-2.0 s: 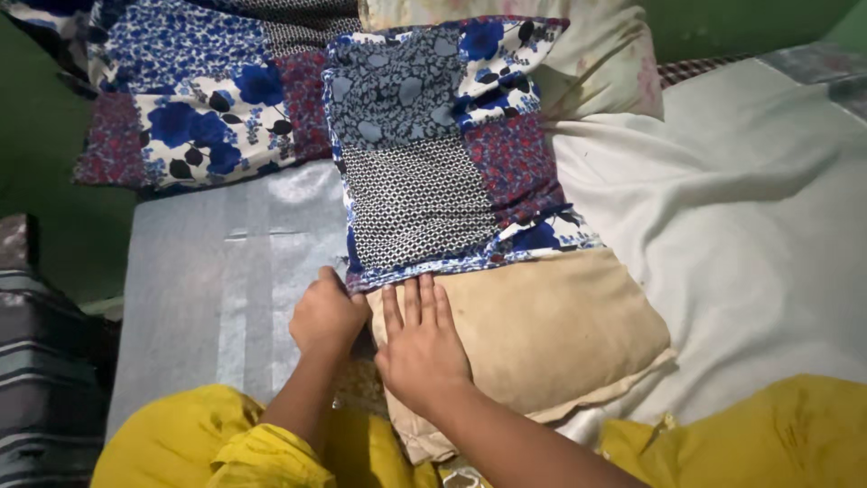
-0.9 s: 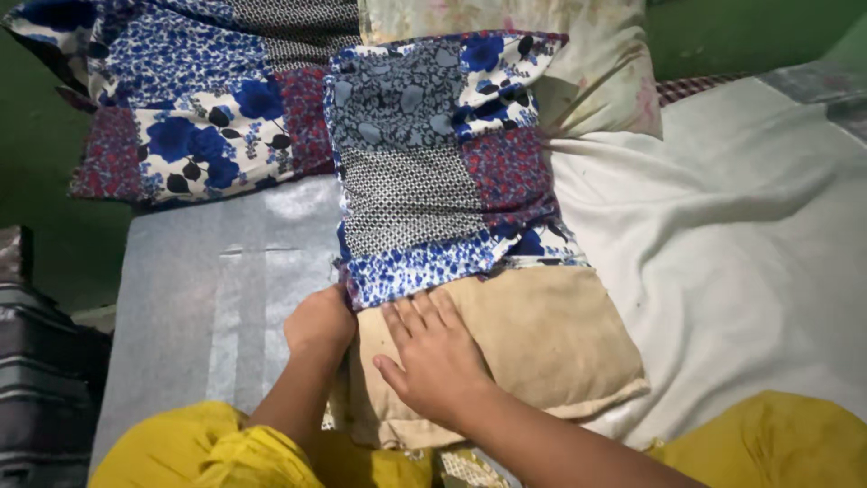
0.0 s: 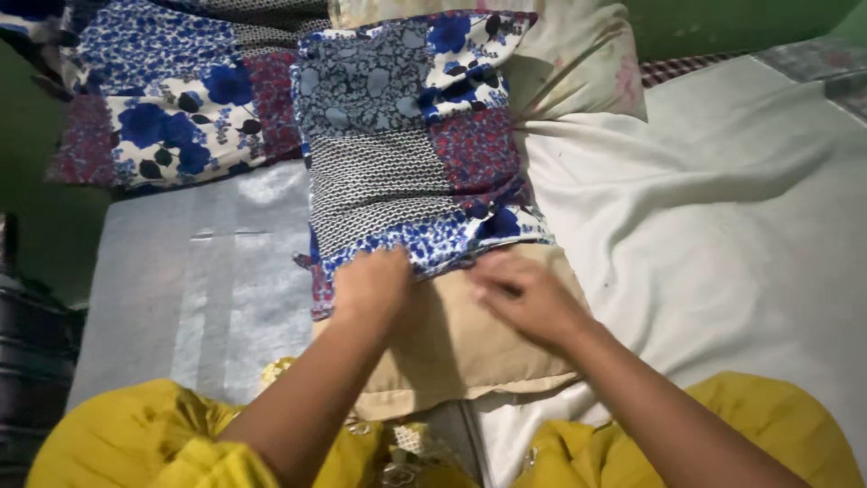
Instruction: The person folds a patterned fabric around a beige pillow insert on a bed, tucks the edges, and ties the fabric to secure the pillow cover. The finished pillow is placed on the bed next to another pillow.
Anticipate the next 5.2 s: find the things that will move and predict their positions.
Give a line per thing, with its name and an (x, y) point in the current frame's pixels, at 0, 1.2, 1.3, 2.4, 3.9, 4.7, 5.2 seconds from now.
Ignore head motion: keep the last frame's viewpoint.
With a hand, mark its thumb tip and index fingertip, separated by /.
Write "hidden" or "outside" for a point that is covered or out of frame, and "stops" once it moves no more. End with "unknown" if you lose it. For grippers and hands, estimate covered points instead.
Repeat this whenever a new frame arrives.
patchwork floral pillow cover: (413, 152) (393, 163) (395, 163) (406, 156) (432, 165) (391, 139) (359, 230)
beige pillow insert: (454, 332) (392, 353) (392, 355) (396, 332) (483, 356) (471, 341) outside
left hand: (392, 273)/(392, 271) (566, 281)/(545, 261) (571, 293)/(541, 256) (544, 339)/(520, 245) (345, 293)/(352, 312) (392, 237)/(381, 225) outside
right hand: (477, 295)/(467, 275) (543, 257)/(535, 249) (544, 254)/(536, 248) (558, 281)/(556, 272) (371, 312)/(386, 293) (464, 280)/(499, 223) unknown

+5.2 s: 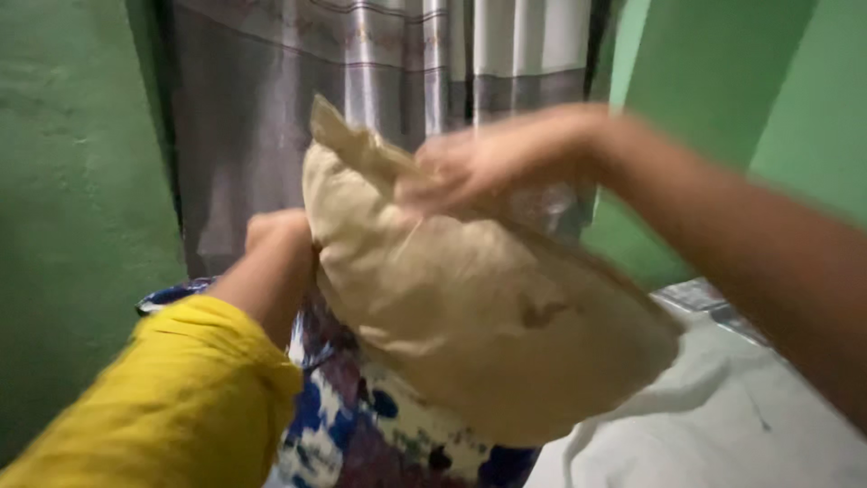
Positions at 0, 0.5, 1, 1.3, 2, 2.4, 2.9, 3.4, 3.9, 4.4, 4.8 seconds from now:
patchwork floral pillow cover: (393, 441) (341, 478) (385, 425) (417, 307) (369, 393) (385, 407) (363, 450) (371, 464) (374, 450) (384, 451) (388, 430)
beige pillow insert: (474, 305) (411, 368) (435, 290) (457, 149) (420, 294) (415, 299) (396, 331) (443, 346) (434, 336) (410, 329) (393, 301)
left hand: (312, 235)/(295, 230) (307, 334)/(281, 355) (323, 303)/(321, 335) (374, 113)/(386, 125) (330, 266)/(341, 283) (322, 270)/(306, 278) (314, 340)/(287, 357) (354, 314)/(337, 315) (377, 279)/(343, 303) (345, 357)/(301, 344) (348, 334)/(308, 334)
right hand: (420, 225)/(419, 186) (401, 325)/(416, 287) (418, 229)/(422, 199) (437, 97)/(411, 72) (389, 366)/(400, 357) (444, 357)/(450, 358) (509, 359)/(534, 352) (343, 326)/(369, 318) (454, 398)/(456, 410) (476, 395)/(500, 392) (483, 305)/(499, 338)

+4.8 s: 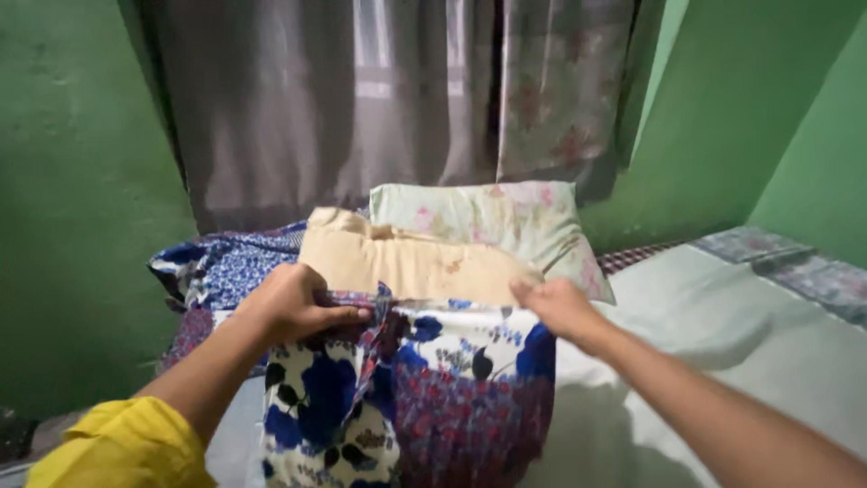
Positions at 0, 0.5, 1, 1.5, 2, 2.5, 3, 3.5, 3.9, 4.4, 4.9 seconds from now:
patchwork floral pillow cover: (404, 404) (387, 244) (390, 103) outside (391, 152) (426, 365) (426, 365) (426, 365) (433, 386) (435, 396) (430, 395)
beige pillow insert: (413, 267) (377, 47) outside outside (398, 32) outside outside outside outside outside outside
left hand: (360, 309)/(318, 306) (298, 108)/(240, 92) outside outside outside outside (343, 166)/(334, 168) (420, 395)/(411, 392) outside/(426, 473) outside outside
right hand: (510, 279)/(526, 315) (532, 40)/(562, 107) outside outside (511, 15)/(571, 60) outside (522, 180)/(546, 192) (522, 391)/(536, 390) outside/(509, 471) outside outside

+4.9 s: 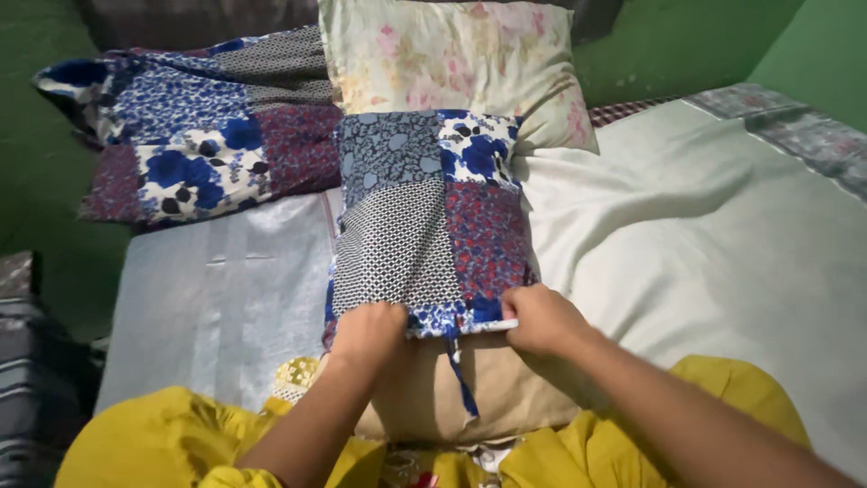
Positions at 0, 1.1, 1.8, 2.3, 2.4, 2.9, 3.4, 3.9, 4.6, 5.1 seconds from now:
patchwork floral pillow cover: (431, 224) (432, 164) (438, 219) (442, 234) (448, 235) (417, 235) (428, 211) (420, 168) (428, 222) (431, 236)
beige pillow insert: (454, 386) (461, 260) (438, 358) (451, 399) (445, 404) (403, 394) (433, 324) (415, 271) (440, 378) (446, 380)
left hand: (400, 334)/(392, 332) (492, 222)/(457, 176) (509, 323)/(492, 288) (454, 328)/(435, 330) (451, 341)/(428, 334) (304, 353)/(294, 342) (353, 269)/(362, 273) (363, 236)/(364, 245) (363, 348)/(344, 325) (418, 315)/(377, 250)
right hand: (520, 336)/(516, 323) (523, 215)/(515, 214) (558, 337)/(569, 329) (471, 350)/(473, 306) (467, 355)/(467, 312) (433, 377)/(425, 332) (367, 338)/(400, 259) (386, 244)/(404, 199) (496, 321)/(476, 298) (472, 268)/(484, 244)

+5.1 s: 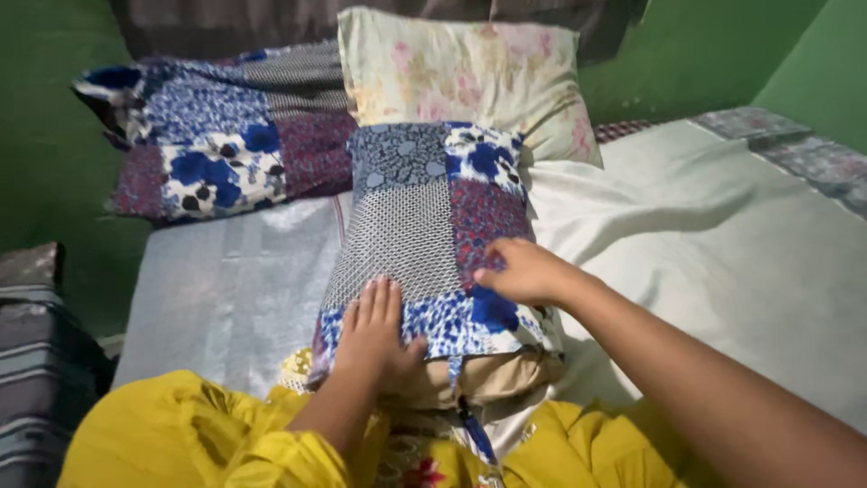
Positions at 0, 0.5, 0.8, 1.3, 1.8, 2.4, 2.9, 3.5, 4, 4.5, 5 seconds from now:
patchwork floral pillow cover: (440, 244) (440, 244) (440, 244) (444, 247) (440, 253) (439, 255) (441, 254) (511, 207) (515, 208) (515, 211) (529, 210)
beige pillow insert: (461, 380) (461, 380) (461, 380) (461, 380) (461, 380) (461, 380) (479, 335) (444, 213) (412, 258) (460, 306) (466, 304)
left hand: (425, 320)/(389, 257) (405, 264)/(381, 246) (448, 314)/(423, 252) (481, 336)/(445, 292) (488, 348)/(469, 332) (452, 286)/(417, 249) (376, 237)/(315, 259) (454, 135)/(412, 125) (477, 299)/(460, 250) (455, 298)/(447, 296) (459, 262)/(460, 259)
right hand: (477, 277)/(489, 256) (440, 314)/(465, 266) (467, 386)/(475, 306) (503, 334)/(496, 325) (503, 380)/(513, 382) (477, 278)/(497, 254) (498, 246)/(493, 262) (596, 210)/(603, 215) (483, 284)/(513, 252) (507, 322)/(512, 323) (509, 285)/(524, 288)

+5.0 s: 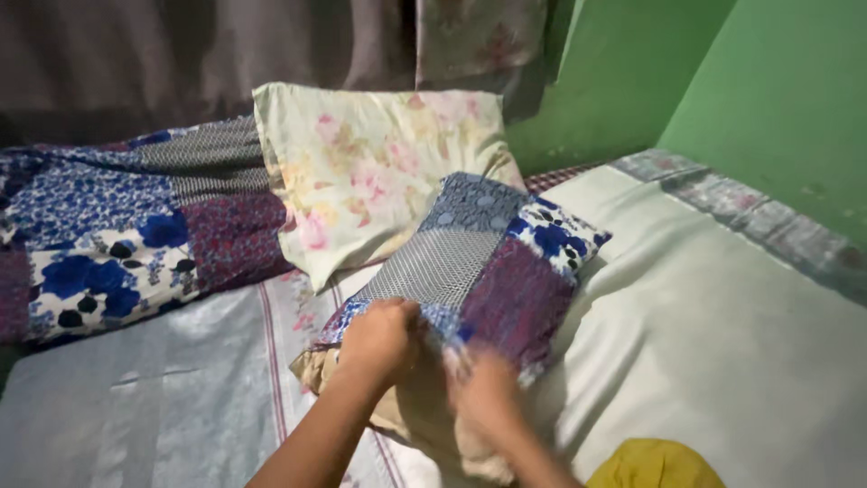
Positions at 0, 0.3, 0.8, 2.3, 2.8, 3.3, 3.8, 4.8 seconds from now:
patchwork floral pillow cover: (474, 278) (467, 281) (471, 278) (477, 280) (465, 275) (466, 282) (463, 298) (465, 282)
beige pillow insert: (413, 413) (395, 408) stops
left hand: (406, 342)/(407, 337) (357, 421)/(350, 424) (340, 437)/(329, 420) (399, 406)/(401, 400) (368, 429)/(377, 401) (397, 421)/(395, 408) (391, 399)/(390, 395) (363, 384)/(355, 393)
right hand: (463, 360)/(479, 359) (445, 422)/(459, 401) (385, 382)/(386, 384) (391, 429)/(397, 418) (407, 416)/(409, 405) (395, 387)/(401, 366) (395, 430)/(403, 402) (441, 380)/(446, 375)

